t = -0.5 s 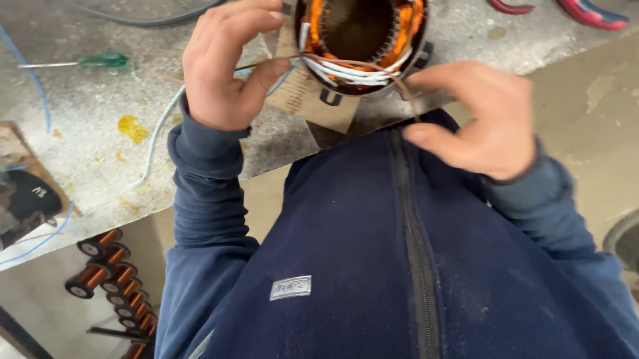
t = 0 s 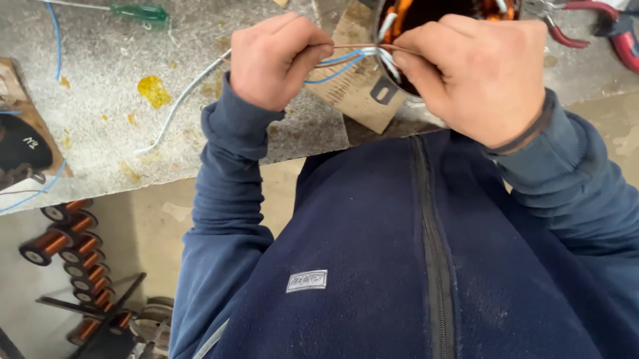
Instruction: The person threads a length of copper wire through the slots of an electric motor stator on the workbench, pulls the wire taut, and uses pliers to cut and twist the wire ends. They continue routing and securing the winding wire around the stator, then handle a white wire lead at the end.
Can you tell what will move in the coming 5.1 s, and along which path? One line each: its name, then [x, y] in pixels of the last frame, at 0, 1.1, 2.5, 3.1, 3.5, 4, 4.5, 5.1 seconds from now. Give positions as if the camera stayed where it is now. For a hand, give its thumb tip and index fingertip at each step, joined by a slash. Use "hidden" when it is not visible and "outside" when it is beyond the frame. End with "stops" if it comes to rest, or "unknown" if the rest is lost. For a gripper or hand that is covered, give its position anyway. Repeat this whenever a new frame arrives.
long copper-brown wire: [349, 46] [340, 45] [455, 65] [381, 71] [409, 68] [446, 92] [504, 230] [316, 171]
left hand: [325, 48]/[322, 44] [210, 93]/[222, 82] [290, 35]/[294, 8] [334, 54]/[333, 48] [386, 110]/[409, 93] [453, 151]/[480, 129] [449, 136]/[451, 122] [327, 151]/[331, 141]
right hand: [399, 56]/[404, 50] [485, 124]/[486, 91] [449, 117]/[466, 71] [428, 79]/[435, 73] [451, 136]/[459, 123] [442, 190]/[450, 159] [483, 142]/[485, 132] [547, 85]/[541, 70]

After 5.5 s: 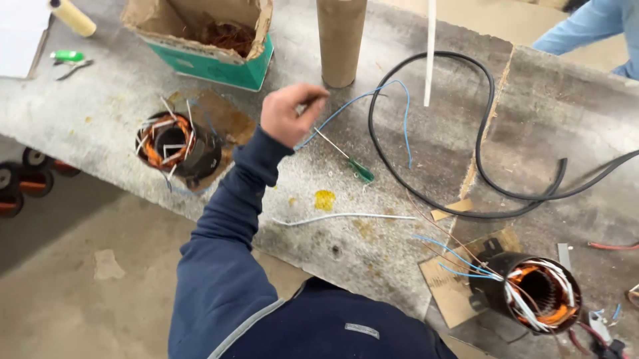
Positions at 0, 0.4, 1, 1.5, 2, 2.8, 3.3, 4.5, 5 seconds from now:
long copper-brown wire: [479, 261] [479, 261] [479, 261] [479, 261] [479, 261] [479, 261] [479, 261] [558, 250] [531, 238]
white insulating sleeve: [345, 214] [371, 183] [408, 215] [496, 331] [528, 326] [619, 327] [603, 319] outside outside
left hand: [320, 101]/[323, 94] [366, 193]/[368, 176] [387, 221]/[391, 216] [505, 343]/[501, 325] [470, 274]/[482, 276] [505, 238]/[524, 241] [500, 230]/[523, 235] [519, 327]/[529, 321] [518, 345]/[520, 338]
right hand: [633, 320]/[612, 319] [526, 313]/[521, 307] [432, 303]/[438, 299] [475, 337]/[512, 340] outside [556, 297]/[570, 293] [540, 296]/[553, 298] [535, 331]/[545, 328] [531, 347]/[541, 346]

